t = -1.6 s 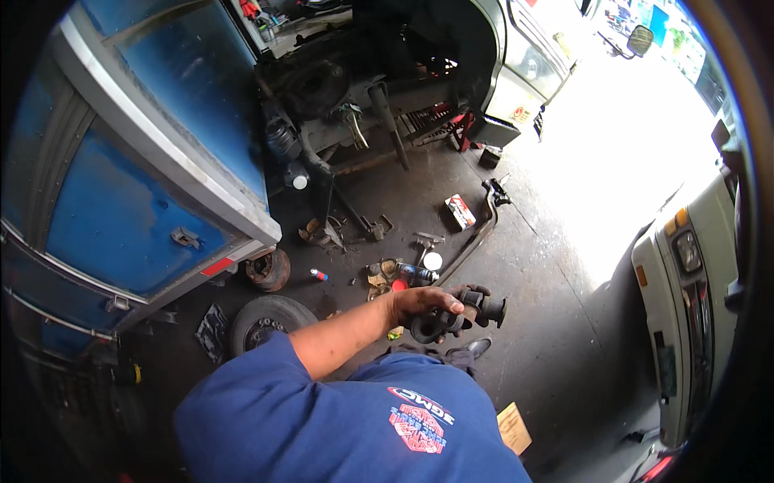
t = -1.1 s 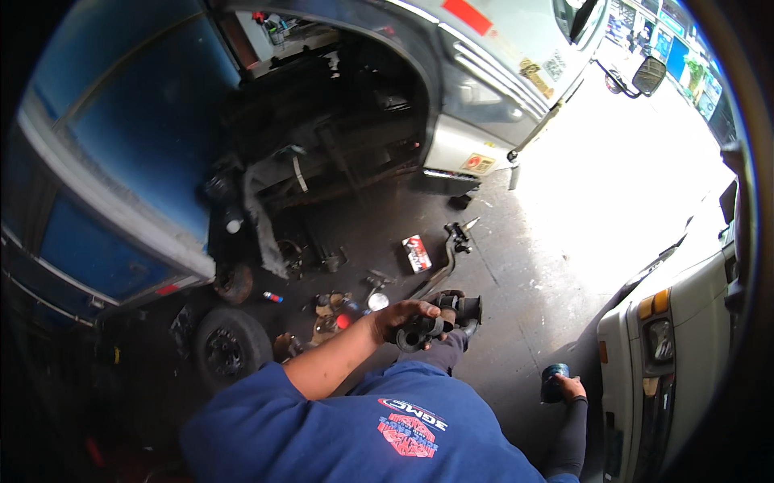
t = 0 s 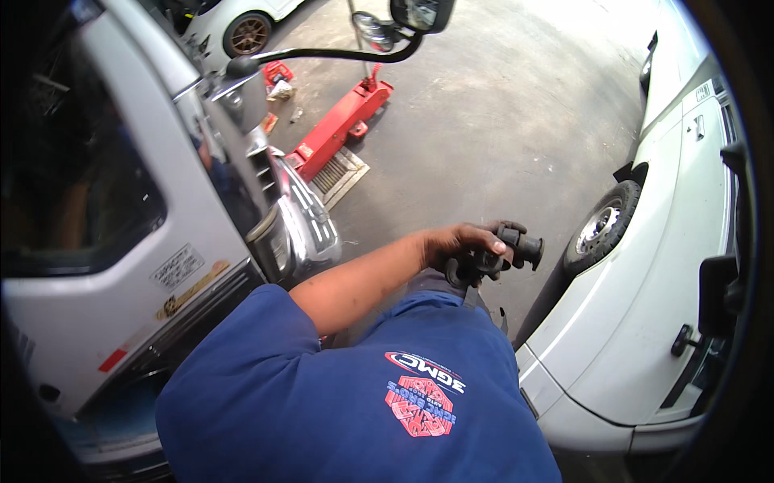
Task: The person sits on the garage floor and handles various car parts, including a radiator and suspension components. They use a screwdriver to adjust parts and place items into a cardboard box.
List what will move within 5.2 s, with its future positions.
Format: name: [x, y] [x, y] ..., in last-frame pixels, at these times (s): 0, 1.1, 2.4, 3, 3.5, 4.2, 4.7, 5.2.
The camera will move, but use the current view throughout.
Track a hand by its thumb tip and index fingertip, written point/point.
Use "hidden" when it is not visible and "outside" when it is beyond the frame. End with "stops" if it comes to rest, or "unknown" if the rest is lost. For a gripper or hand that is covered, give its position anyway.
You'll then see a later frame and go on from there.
bunch of worn rubber bushings: [493, 254] outside outside outside outside [289, 8] [271, 32] [250, 50]
small blue tub: hidden [600, 93] outside outside outside outside outside [240, 34]
left hand: [499, 248]/[519, 234] outside outside outside outside [284, 3]/[285, 12] [268, 28]/[271, 36] [247, 48]/[249, 53]
right hand: [513, 357]/[512, 365] [591, 94]/[599, 103] outside outside outside outside [293, 5]/[299, 4] [242, 36]/[245, 36]

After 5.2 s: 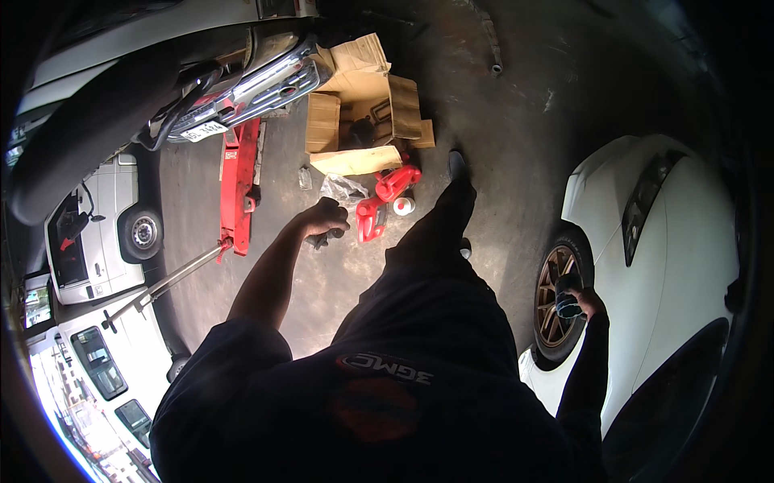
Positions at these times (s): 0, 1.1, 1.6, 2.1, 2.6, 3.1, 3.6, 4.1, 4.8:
bunch of worn rubber bushings: [327, 227] [314, 70] [342, 75] [376, 105] [386, 133] stops
small blue tub: [568, 297] [617, 167] [602, 80] [481, 52] [442, 71] stops
dark rubber bushing piece: hidden hidden hidden hidden hidden hidden [364, 106] [391, 71] [360, 110]
left hand: [349, 231]/[342, 220] [330, 100]/[313, 89] [355, 108]/[336, 101] [393, 131]/[378, 126] [394, 139]/[383, 151] [350, 170]/[344, 175] [375, 108]/[360, 107] [394, 79]/[389, 68] [369, 106]/[360, 111]
right hand: [564, 289]/[566, 296] [611, 168]/[620, 182] [594, 87]/[604, 96] [487, 60]/[490, 52] [453, 80]/[445, 69] [442, 54]/[445, 45] [465, 60]/[469, 53] [467, 72]/[464, 68] [479, 79]/[477, 81]

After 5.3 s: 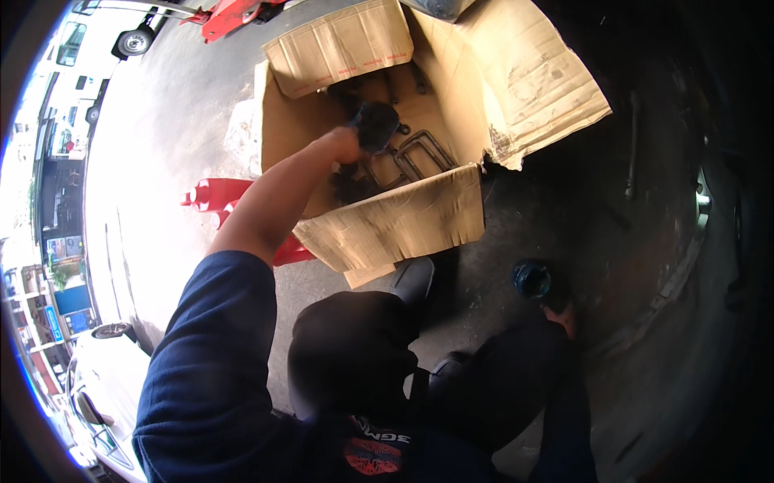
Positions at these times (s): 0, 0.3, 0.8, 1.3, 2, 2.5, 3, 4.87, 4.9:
flanged rubber bushing with metal sleeve: hidden hidden [343, 127] [391, 97] [516, 232] [616, 400] [665, 402] [636, 401] [636, 400]
left hand: [367, 158]/[351, 140] [367, 133]/[355, 112] [343, 137]/[335, 131] [377, 96]/[390, 95] [470, 219]/[491, 182] [576, 460]/[606, 393] [621, 412]/[636, 369] [583, 434]/[622, 381] [581, 434]/[621, 382]
right hand: [542, 307]/[570, 302] [546, 321]/[569, 308] [548, 322]/[560, 303] [556, 309]/[569, 299] [607, 252]/[602, 237] [673, 333]/[611, 335] [649, 441]/[706, 373] [608, 424]/[689, 369] [609, 424]/[688, 367]

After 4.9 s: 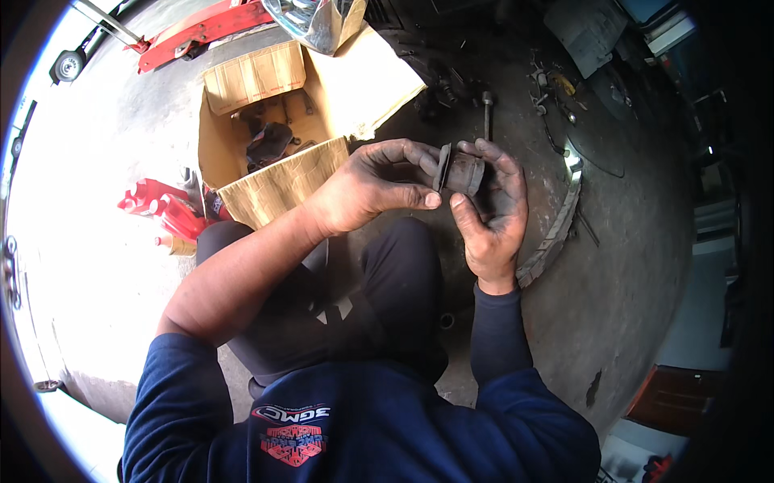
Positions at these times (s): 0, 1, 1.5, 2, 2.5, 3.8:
flanged rubber bushing with metal sleeve: [460, 171] [454, 184] [447, 193] [442, 190] [455, 195] [424, 217]
left hand: [435, 202]/[443, 170] [444, 212]/[448, 162] [433, 212]/[445, 174] [424, 205]/[439, 173] [441, 223]/[448, 175] [417, 243]/[420, 199]
right hand: [456, 197]/[487, 143] [482, 162]/[456, 166] [470, 165]/[448, 183] [464, 168]/[445, 187] [472, 165]/[452, 184] [446, 188]/[415, 197]

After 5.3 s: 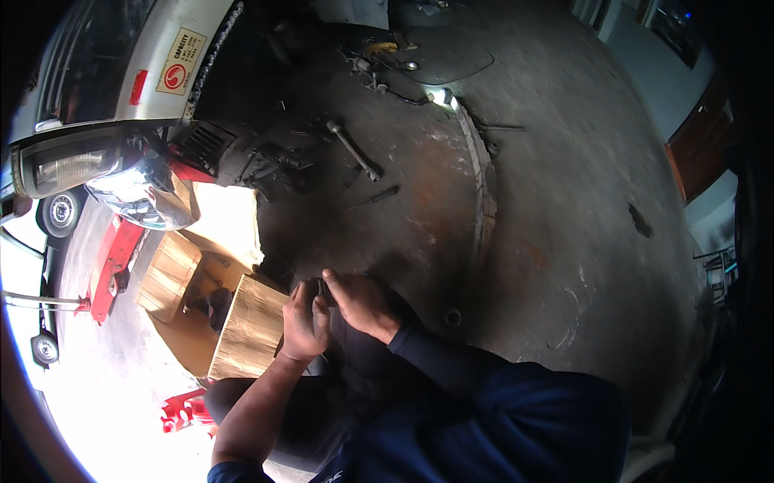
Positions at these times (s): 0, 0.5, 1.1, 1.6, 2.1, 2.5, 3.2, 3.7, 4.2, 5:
flanged rubber bushing with metal sleeve: [321, 292] [315, 288] [324, 282] [331, 279] [333, 274] [336, 275] [329, 283] [322, 300] [283, 340] [276, 319]
dark-handled screwdriver: [379, 196] [379, 196] [379, 196] [379, 196] [379, 196] [379, 196] [379, 196] [379, 196] [379, 196] [383, 230]
left hand: [322, 298]/[323, 286] [313, 291]/[321, 280] [296, 279]/[317, 272] [295, 271]/[328, 268] [302, 277]/[322, 268] [314, 281]/[310, 269] [314, 287]/[308, 281] [308, 278]/[312, 278] [277, 331]/[286, 331] [288, 309]/[289, 320]
right hand: [328, 284]/[327, 281] [328, 280]/[326, 286] [315, 302]/[307, 258] [322, 295]/[312, 256] [330, 288]/[318, 250] [338, 284]/[318, 246] [329, 293]/[321, 273] [316, 285]/[303, 280] [357, 218]/[367, 206] [387, 232]/[393, 229]

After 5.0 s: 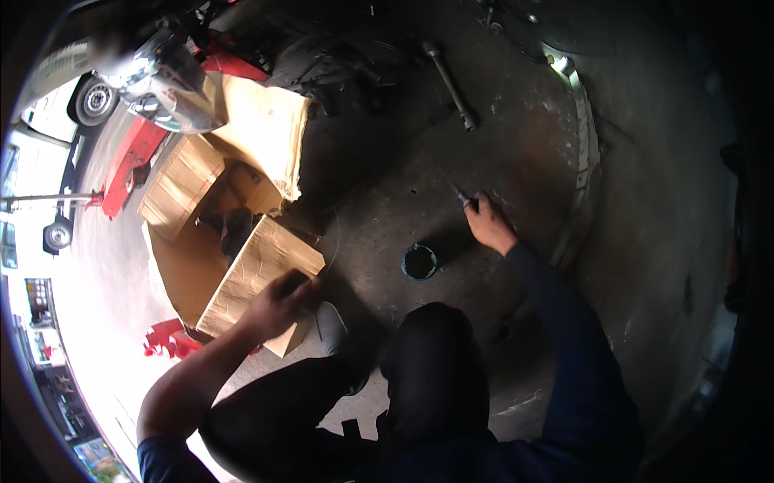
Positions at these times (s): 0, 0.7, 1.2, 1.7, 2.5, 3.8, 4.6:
flanged rubber bushing with metal sleeve: [295, 286] [279, 205] [281, 189] [270, 191] [280, 176] [311, 196] [331, 202]
dark-handled screwdriver: [463, 197] [386, 283] [373, 329] [370, 354] [361, 323] [363, 308] [388, 312]
left hand: [314, 280]/[312, 288] [198, 145]/[279, 152] [201, 141]/[293, 143] [178, 153]/[255, 122] [207, 150]/[282, 135] [249, 150]/[315, 158] [286, 152]/[337, 168]
right hand: [468, 201]/[474, 199] [447, 331]/[438, 275] [425, 370]/[411, 319] [414, 408]/[407, 334] [404, 355]/[379, 314] [384, 331]/[382, 293] [412, 332]/[414, 285]

